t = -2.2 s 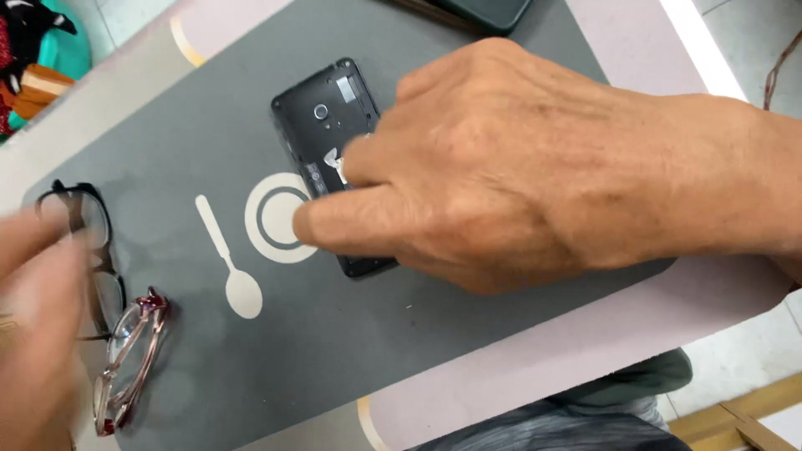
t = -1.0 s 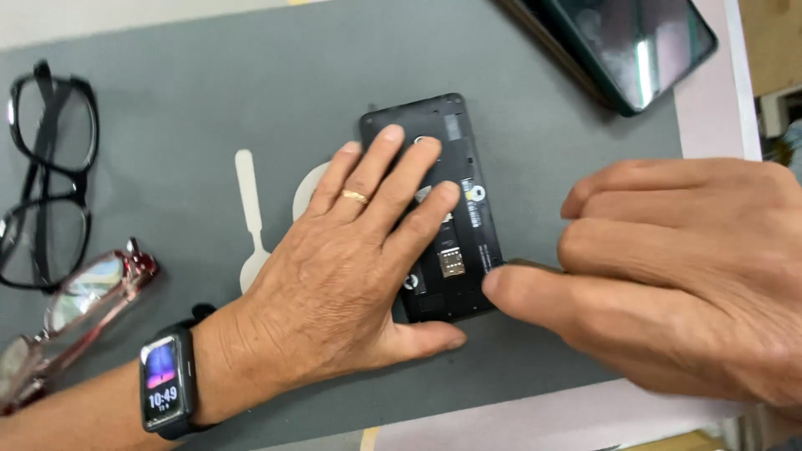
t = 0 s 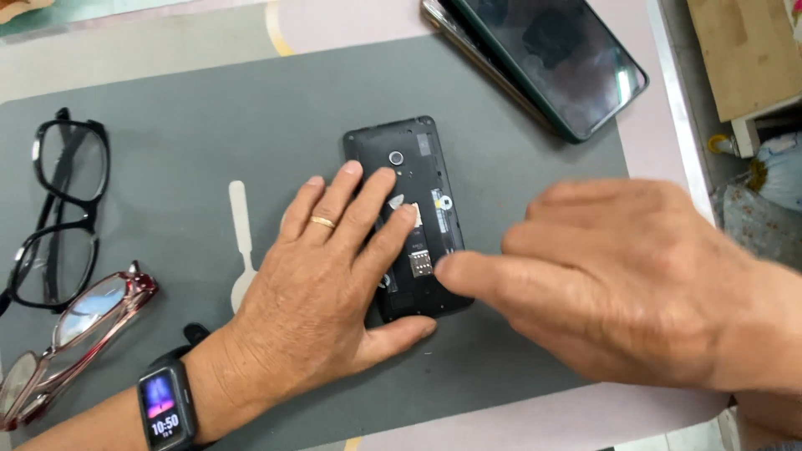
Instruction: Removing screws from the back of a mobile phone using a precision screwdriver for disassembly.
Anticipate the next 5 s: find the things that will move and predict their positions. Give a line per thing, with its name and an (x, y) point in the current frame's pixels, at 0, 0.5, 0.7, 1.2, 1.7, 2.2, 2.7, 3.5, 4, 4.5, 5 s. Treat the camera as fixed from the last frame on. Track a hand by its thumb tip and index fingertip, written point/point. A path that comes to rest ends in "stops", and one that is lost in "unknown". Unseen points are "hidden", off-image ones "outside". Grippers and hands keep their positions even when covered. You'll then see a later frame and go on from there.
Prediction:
precision screwdriver with brass-brown handle: (469, 276) (461, 272) (457, 271) (472, 269) (489, 268) (507, 266) (513, 286) hidden hidden hidden (488, 265)
right hand: (492, 273)/(452, 260) (474, 260)/(434, 243) (482, 255)/(438, 238) (506, 267)/(447, 253) (476, 307)/(428, 294) (490, 291)/(446, 282) (489, 311)/(424, 302) (490, 285)/(435, 256) (512, 243)/(456, 258) (528, 239)/(465, 268) (486, 218)/(462, 230)

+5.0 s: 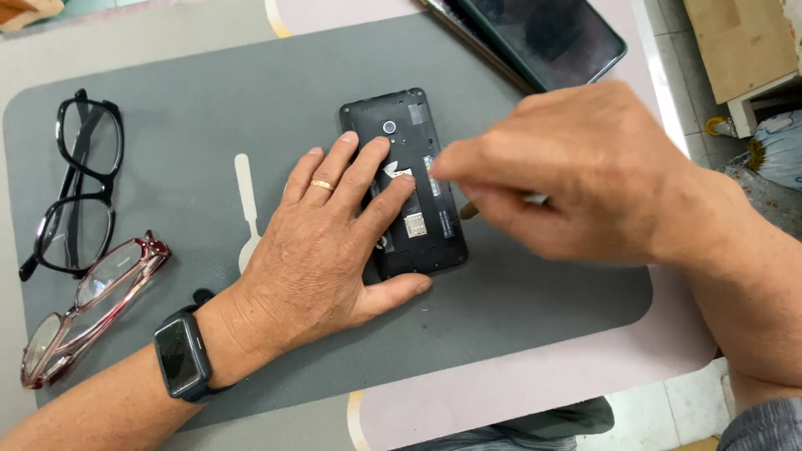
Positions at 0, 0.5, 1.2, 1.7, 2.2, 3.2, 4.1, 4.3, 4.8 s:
precision screwdriver with brass-brown handle: (474, 208) (462, 206) hidden hidden (482, 186) hidden hidden hidden hidden
left hand: (425, 283)/(405, 179) (425, 284)/(405, 179) (416, 268)/(399, 169) (418, 270)/(401, 170) (419, 270)/(402, 170) (422, 292)/(421, 176) (420, 274)/(406, 181) stops
right hand: (471, 166)/(448, 175) (498, 173)/(452, 186) (471, 218)/(424, 230) (476, 195)/(439, 201) (467, 189)/(542, 192) (457, 186)/(430, 161) (456, 197)/(417, 172) (480, 178)/(434, 177) (456, 188)/(428, 188)

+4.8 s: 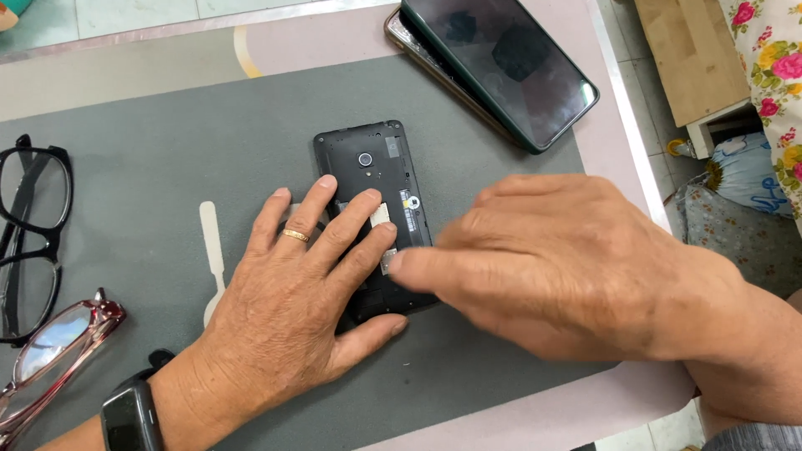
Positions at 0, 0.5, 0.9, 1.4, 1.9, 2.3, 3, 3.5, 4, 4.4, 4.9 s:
precision screwdriver with brass-brown handle: hidden hidden hidden hidden hidden (437, 262) (469, 289) hidden hidden hidden (444, 269)
left hand: (402, 323)/(387, 233) (401, 327)/(387, 232) (403, 324)/(386, 233) (403, 325)/(386, 231) (403, 326)/(386, 232) (403, 325)/(386, 233) (398, 322)/(386, 232) (400, 324)/(386, 231) (399, 329)/(387, 232) (402, 315)/(377, 225) (392, 226)/(357, 140)
right hand: (437, 263)/(408, 266) (453, 240)/(411, 244) (446, 290)/(404, 288) (459, 286)/(412, 292) (446, 256)/(417, 240) (446, 251)/(428, 228) (458, 331)/(400, 319) (455, 281)/(414, 275) (447, 263)/(411, 242) (447, 266)/(423, 240) (454, 240)/(430, 236)

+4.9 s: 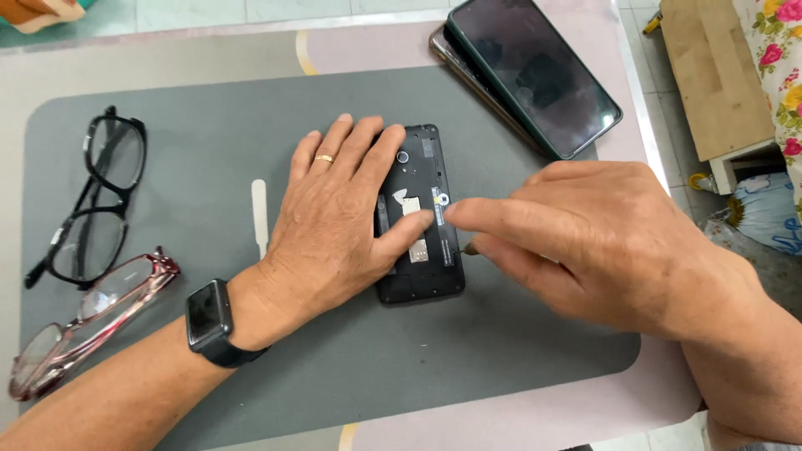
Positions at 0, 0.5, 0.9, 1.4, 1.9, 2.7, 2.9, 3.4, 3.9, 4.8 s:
precision screwdriver with brass-brown handle: (474, 248) (470, 260) (478, 259) (470, 259) hidden hidden hidden (473, 266) (472, 264) (445, 261)
left hand: (424, 215)/(400, 135) (429, 237)/(395, 130) (423, 237)/(386, 142) (432, 241)/(399, 135) (433, 247)/(406, 142) (429, 253)/(400, 143) (427, 251)/(401, 143) (430, 251)/(400, 147) (431, 250)/(399, 164) (431, 252)/(400, 163)
right hand: (484, 225)/(464, 217) (495, 256)/(439, 232) (497, 255)/(459, 225) (496, 270)/(458, 207) (515, 252)/(432, 215) (483, 260)/(457, 216) (504, 246)/(449, 231) (495, 242)/(461, 239) (477, 237)/(474, 237) (503, 283)/(443, 285)

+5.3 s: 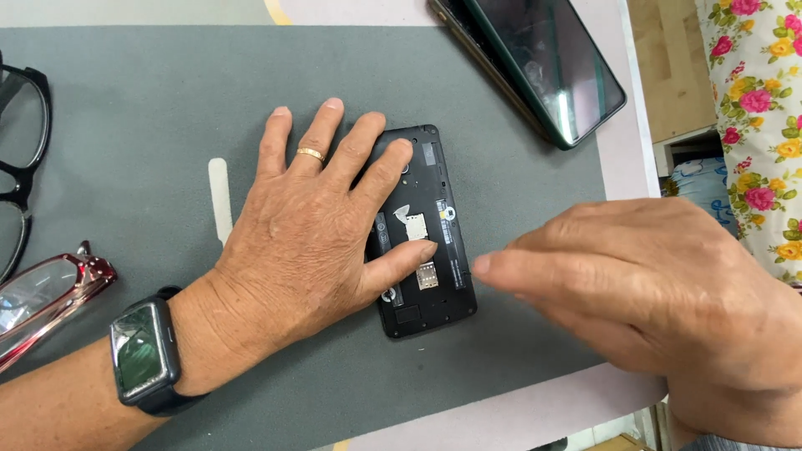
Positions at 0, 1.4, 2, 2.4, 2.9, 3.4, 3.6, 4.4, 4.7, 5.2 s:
precision screwdriver with brass-brown handle: hidden (523, 186) (464, 180) (503, 162) (478, 171) (475, 173) hidden hidden hidden hidden
right hand: (520, 277)/(483, 260) (506, 166)/(505, 153) (497, 146)/(429, 139) (460, 166)/(454, 118) (470, 148)/(468, 121) (492, 135)/(453, 142) (513, 165)/(439, 149) (488, 163)/(447, 146) (474, 156)/(471, 132) (499, 185)/(453, 171)

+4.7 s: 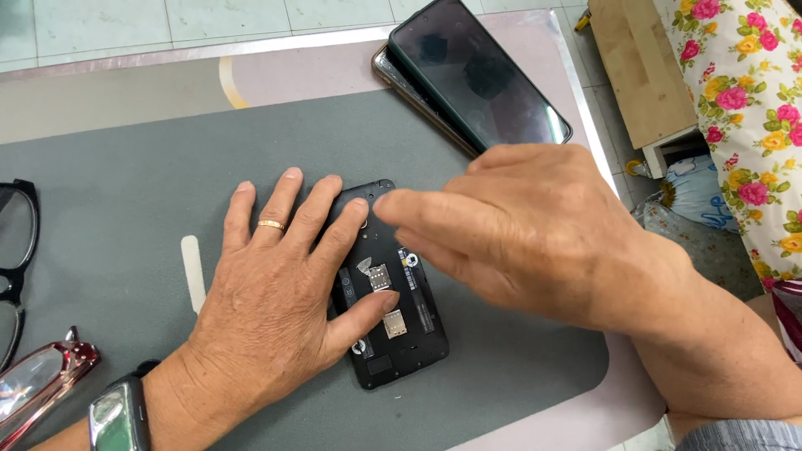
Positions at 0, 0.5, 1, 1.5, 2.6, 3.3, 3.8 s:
right hand: (403, 221)/(391, 204) (430, 245)/(376, 243) (406, 224)/(392, 204) (406, 234)/(370, 221) (397, 220)/(407, 192) (431, 234)/(358, 222) (427, 215)/(413, 229)

